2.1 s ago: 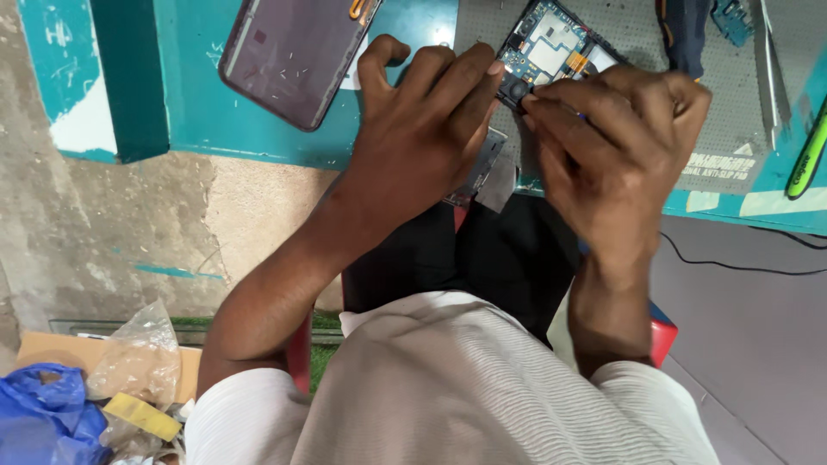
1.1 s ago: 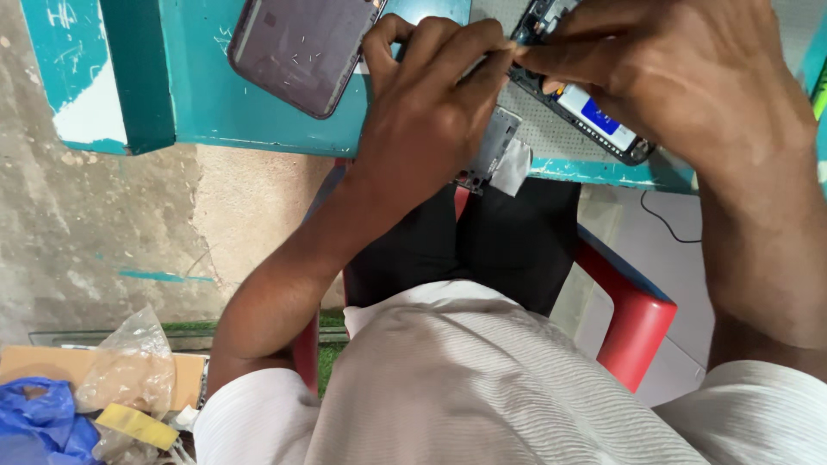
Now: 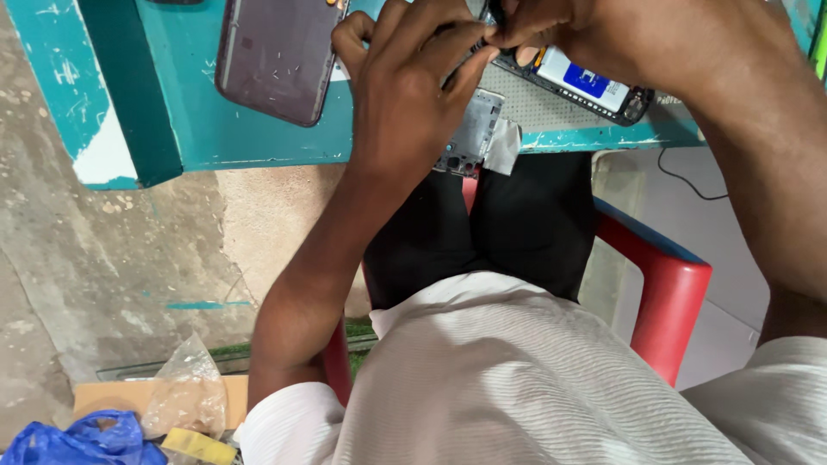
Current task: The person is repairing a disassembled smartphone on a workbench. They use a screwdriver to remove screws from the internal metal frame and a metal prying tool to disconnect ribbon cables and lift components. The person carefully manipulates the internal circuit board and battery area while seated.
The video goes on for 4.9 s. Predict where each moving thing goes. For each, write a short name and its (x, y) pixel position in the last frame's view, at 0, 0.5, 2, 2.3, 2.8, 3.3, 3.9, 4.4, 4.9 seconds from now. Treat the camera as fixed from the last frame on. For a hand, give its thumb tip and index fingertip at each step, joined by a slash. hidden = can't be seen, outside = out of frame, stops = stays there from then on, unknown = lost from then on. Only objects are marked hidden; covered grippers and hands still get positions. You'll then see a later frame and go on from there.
left hand: (496, 53)/(483, 33) (496, 46)/(492, 29) (481, 65)/(494, 32) (473, 63)/(488, 30) (471, 58)/(483, 23) (472, 56)/(482, 22) (469, 62)/(478, 24) (468, 60)/(477, 17) (474, 68)/(476, 32)
right hand: (538, 38)/(514, 28) (547, 37)/(522, 37) (549, 58)/(527, 48) (541, 49)/(530, 38) (522, 98)/(536, 67) (524, 81)/(533, 82) (525, 68)/(517, 36) (520, 59)/(509, 29) (511, 63)/(507, 37)

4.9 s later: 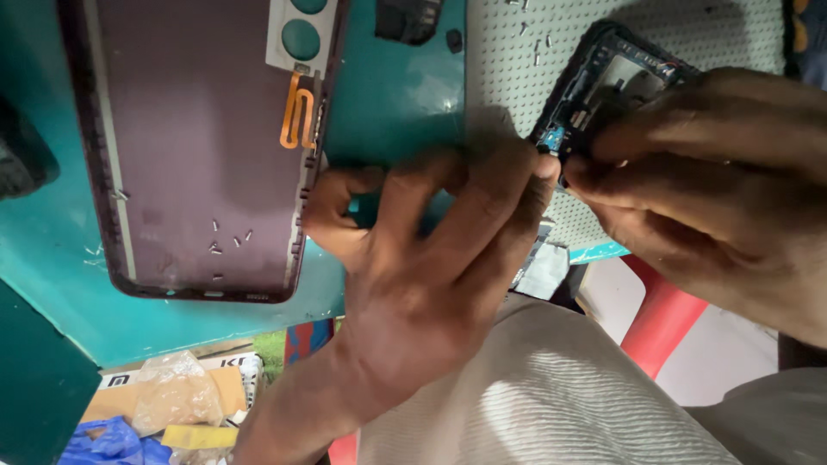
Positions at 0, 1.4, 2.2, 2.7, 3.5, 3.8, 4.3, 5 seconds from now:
black triple-lens camera module: hidden (541, 76) (536, 112) (539, 111) (554, 118) (557, 117) (556, 126) (578, 162)
left hand: (527, 231)/(533, 176) (496, 71)/(450, 77) (481, 70)/(457, 94) (472, 104)/(487, 101) (503, 86)/(491, 86) (514, 82)/(499, 83) (512, 93)/(503, 90) (530, 97)/(513, 90)
right hand: (577, 190)/(580, 166) (616, 80)/(593, 72) (585, 119)/(574, 110) (568, 122)/(558, 82) (610, 106)/(592, 99) (600, 118)/(588, 90) (598, 125)/(587, 105) (635, 160)/(637, 145)

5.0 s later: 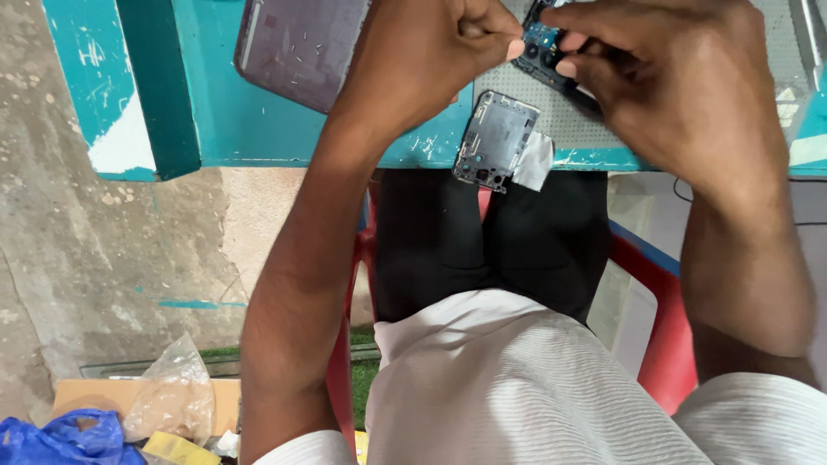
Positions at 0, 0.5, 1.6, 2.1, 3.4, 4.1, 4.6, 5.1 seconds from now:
black triple-lens camera module: (543, 57) (553, 45) (544, 49) (658, 22) outside (730, 2) outside outside
left hand: (517, 43)/(508, 44) (531, 39)/outside (519, 52)/(535, 18) (484, 4)/outside outside outside outside outside
right hand: (576, 60)/(569, 29) (571, 81)/(585, 49) (555, 79)/(561, 64) (637, 47)/(664, 46) (751, 25)/outside (733, 40)/(747, 15) (729, 41)/(753, 10) (716, 58)/(745, 13)

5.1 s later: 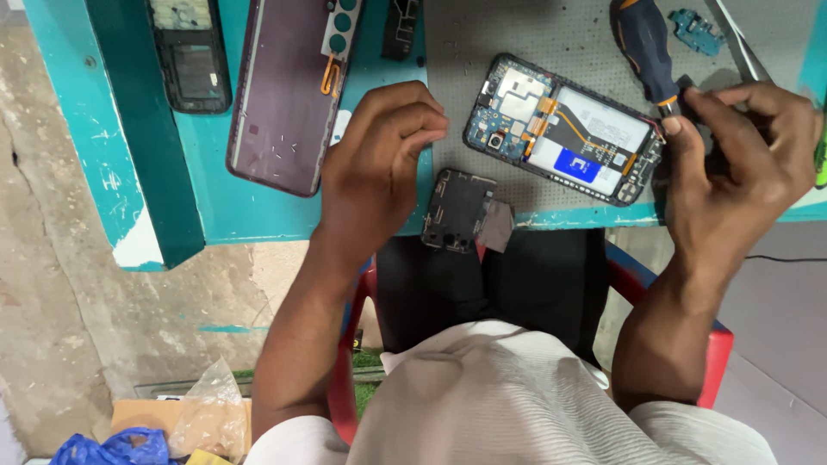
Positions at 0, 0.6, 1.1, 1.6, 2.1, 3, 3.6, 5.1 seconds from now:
blue and orange screwdriver: (653, 65) (653, 65) (682, 82) outside outside outside outside (645, 212)
black triple-lens camera module: (687, 90) hidden hidden (713, 116) stops
left hand: (431, 125)/(433, 118) (439, 146)/(440, 131) (449, 158)/(450, 147) (439, 152)/(453, 145) (437, 162)/(459, 158) (462, 187)/(464, 161) (471, 184)/(470, 159) (488, 193)/(494, 149)
right hand: (674, 147)/(693, 113) (671, 148)/(684, 130) (707, 139)/(708, 138) (813, 155)/(801, 155) outside (766, 173)/outside (767, 198)/outside (575, 182)/(791, 277)

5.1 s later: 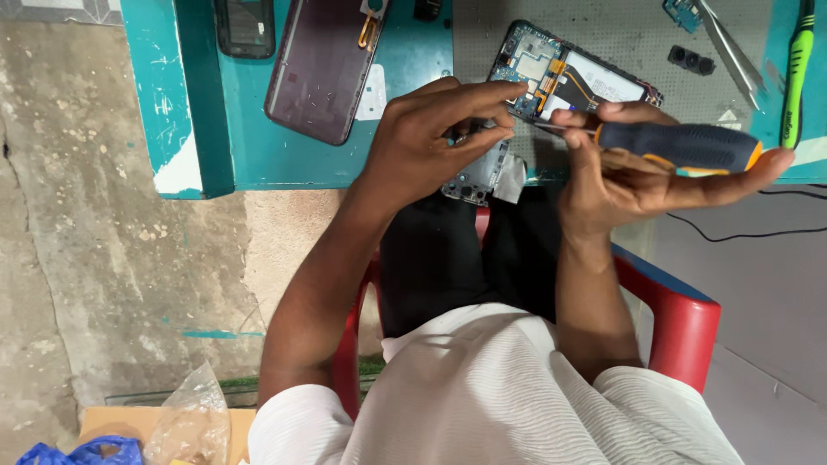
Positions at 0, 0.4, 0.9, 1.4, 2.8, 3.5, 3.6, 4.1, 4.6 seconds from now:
blue and orange screwdriver: (646, 142) (637, 158) (631, 159) (617, 123) (574, 76) (574, 74) (574, 69) (544, 63) (543, 64)
left hand: (508, 136)/(520, 83) (509, 136)/(520, 79) (506, 135)/(517, 80) (505, 117)/(511, 75) (464, 85)/(502, 58) (463, 82)/(506, 47) (454, 87)/(501, 45) (451, 83)/(486, 30) (452, 72)/(466, 31)
right hand: (583, 126)/(774, 171) (571, 140)/(749, 186) (569, 142)/(738, 186) (552, 111)/(720, 149) (525, 88)/(654, 63) (523, 78)/(653, 61) (522, 77)/(652, 52) (498, 91)/(571, 23) (490, 104)/(538, 28)

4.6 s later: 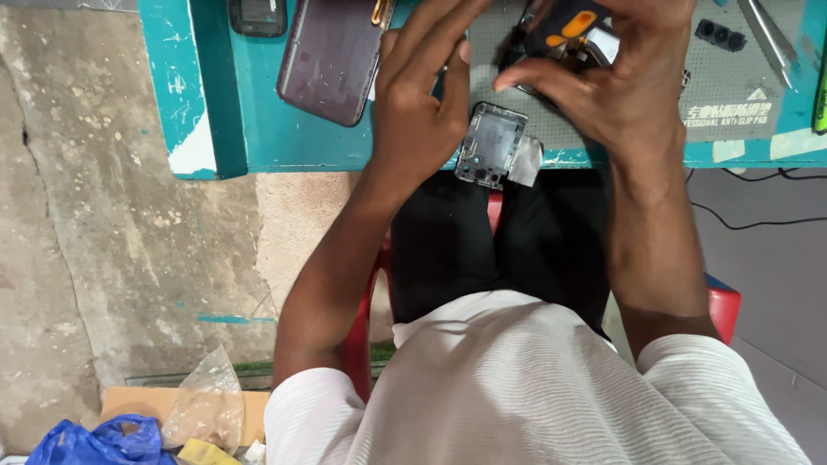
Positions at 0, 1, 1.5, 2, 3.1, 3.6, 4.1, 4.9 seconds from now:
blue and orange screwdriver: (558, 31) (554, 44) (508, 113) (504, 123) (509, 115) (517, 122) (558, 24) outside
left hand: (463, 44)/outside (448, 40)/(472, 3) (455, 116)/(470, 84) (462, 131)/(471, 95) (524, 136)/(531, 95) (510, 113)/(558, 80) (459, 51)/outside (428, 97)/(450, 65)
right hand: (501, 76)/outside (505, 85)/outside (502, 136)/(508, 75) (493, 140)/(496, 98) (516, 143)/(506, 107) (515, 141)/(509, 93) (519, 52)/outside (497, 37)/outside

